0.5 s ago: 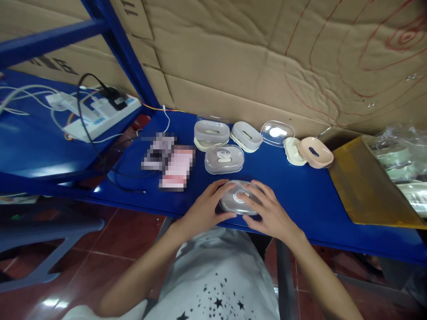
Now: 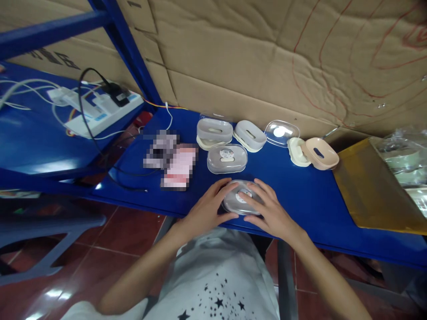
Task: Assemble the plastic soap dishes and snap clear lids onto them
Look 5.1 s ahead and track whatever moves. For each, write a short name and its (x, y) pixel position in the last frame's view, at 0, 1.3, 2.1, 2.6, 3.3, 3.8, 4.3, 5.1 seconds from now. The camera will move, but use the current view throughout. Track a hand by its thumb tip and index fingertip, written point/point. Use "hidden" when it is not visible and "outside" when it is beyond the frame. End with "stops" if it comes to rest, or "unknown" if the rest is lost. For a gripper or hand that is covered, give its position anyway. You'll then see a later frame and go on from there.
gray soap dish with clear sticker lid: (241, 197) (246, 176) stops
cream soap dish base: (298, 152) (269, 204) hidden hidden hidden hidden hidden hidden
peach slotted soap tray: (321, 154) (315, 166) (268, 211) (266, 211) (266, 213) (260, 210) (330, 177) (329, 172)
clear plastic lid: hidden (326, 154) (326, 154) (305, 183) (290, 212) (261, 209) (330, 175) (332, 170)
light gray slotted soap tray: (250, 134) (250, 134) (250, 134) (250, 134) (250, 134) (250, 134) (250, 134) (276, 185)
cream soap dish base: (248, 145) (248, 145) (248, 145) (248, 145) (248, 145) (248, 145) (248, 145) (262, 195)
left hand: (236, 215)/(239, 186) (257, 218)/(260, 217) (250, 223)/(257, 208) (250, 225)/(254, 207) (249, 227)/(255, 192) (251, 229)/(255, 193) (245, 212)/(253, 197) (252, 223)/(264, 214)
right hand: (246, 218)/(240, 194) (310, 179)/(306, 172) (305, 193)/(304, 177) (329, 190)/(324, 183) (288, 221)/(287, 203) (264, 229)/(257, 216) (299, 178)/(300, 162) (280, 208)/(280, 194)

